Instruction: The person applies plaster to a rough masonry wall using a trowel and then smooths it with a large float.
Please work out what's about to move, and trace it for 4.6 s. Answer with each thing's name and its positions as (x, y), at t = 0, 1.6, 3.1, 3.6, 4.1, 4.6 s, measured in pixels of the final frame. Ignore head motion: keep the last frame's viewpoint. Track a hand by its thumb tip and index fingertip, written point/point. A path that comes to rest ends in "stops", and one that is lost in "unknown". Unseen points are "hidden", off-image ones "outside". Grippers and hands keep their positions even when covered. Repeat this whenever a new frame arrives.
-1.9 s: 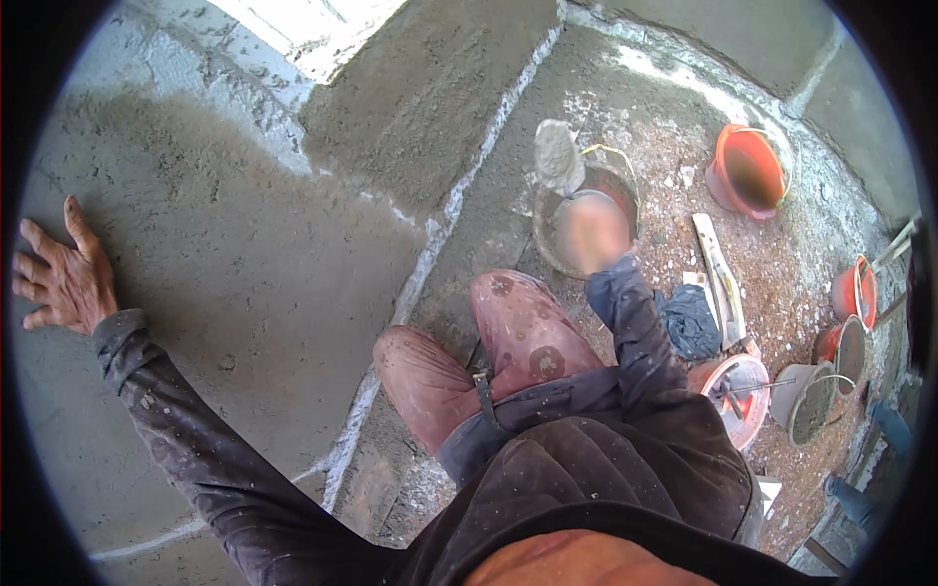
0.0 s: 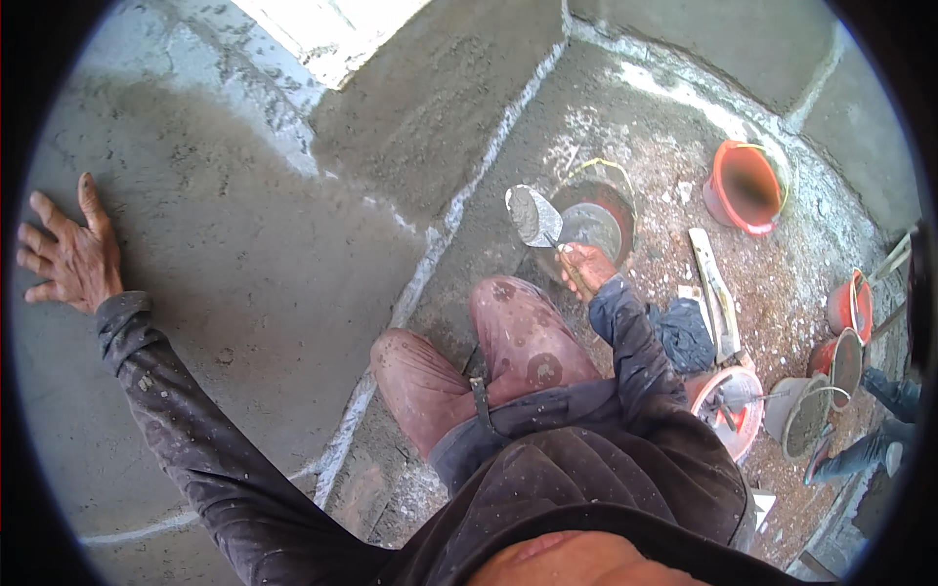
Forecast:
steel trowel with wooden handle: (545, 233) (539, 176) (564, 203) (476, 27) (591, 241) (555, 170)
right hand: (575, 248)/(564, 255) (569, 219)/(557, 215) (589, 229)/(579, 230) (489, 91)/(499, 79) (599, 253)/(605, 247) (593, 199)/(577, 201)

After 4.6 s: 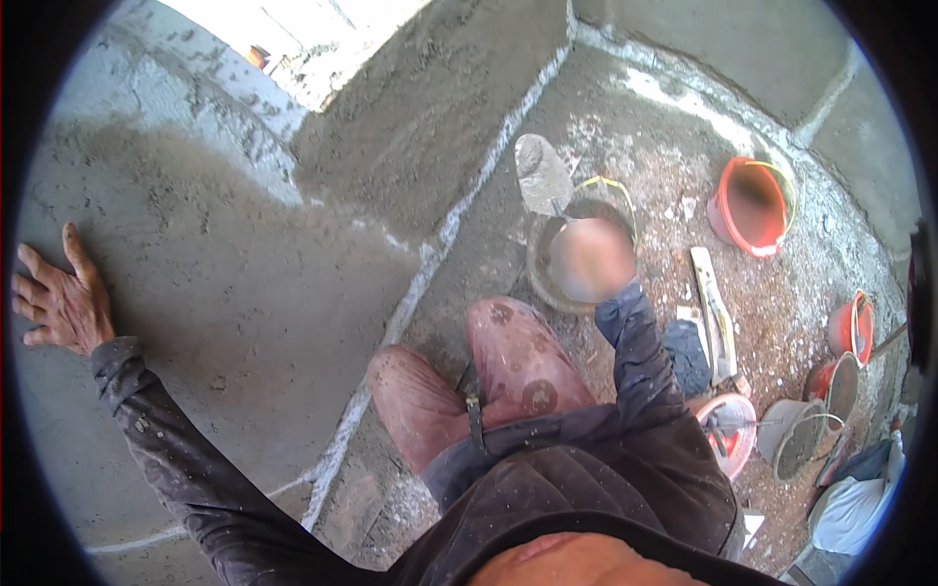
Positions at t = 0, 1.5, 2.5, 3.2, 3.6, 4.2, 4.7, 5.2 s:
steel trowel with wooden handle: (553, 195) (578, 271) stops
long rectangular plastering float: (714, 312) (711, 297) (193, 226) (342, 222) (329, 180) (386, 213) (369, 202) (356, 176)
right hand: (592, 227)/(575, 227) (708, 317)/(733, 312) (262, 254)/(271, 210) (347, 253)/(361, 224) (358, 228)/(375, 200) (389, 217)/(407, 199) (377, 207)/(398, 178) (369, 189)/(385, 162)

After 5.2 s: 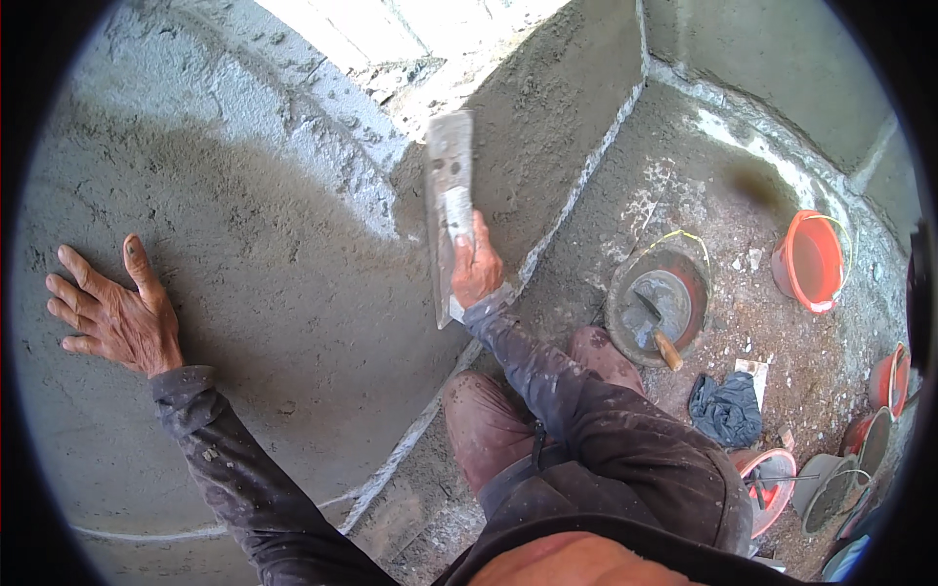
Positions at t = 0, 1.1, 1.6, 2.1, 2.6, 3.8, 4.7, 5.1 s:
long rectangular plastering float: (453, 215) (477, 150) (512, 161) (534, 165) (535, 168) (467, 87) (500, 89) (520, 101)
right hand: (463, 227)/(478, 200) (486, 189)/(499, 169) (508, 186)/(521, 173) (539, 163)/(547, 153) (534, 166)/(545, 154) (508, 117)/(516, 96) (536, 104)/(545, 93) (543, 100)/(554, 91)

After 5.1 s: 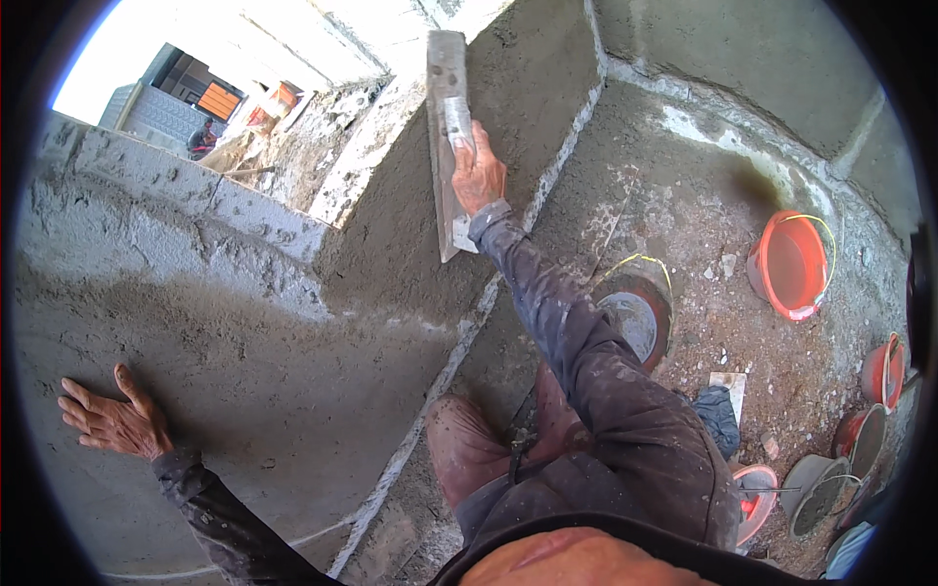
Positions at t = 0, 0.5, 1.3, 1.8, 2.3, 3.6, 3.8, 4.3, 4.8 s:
long rectangular plastering float: (451, 141) (476, 81) (485, 127) (476, 125) (470, 179) (437, 166) (482, 244) (495, 243) (491, 265)
right hand: (474, 138)/(488, 123) (495, 87)/(504, 75) (496, 118)/(506, 110) (479, 118)/(497, 108) (463, 180)/(484, 159) (457, 216)/(471, 193) (491, 224)/(507, 212) (509, 222)/(520, 217) (506, 246)/(515, 243)

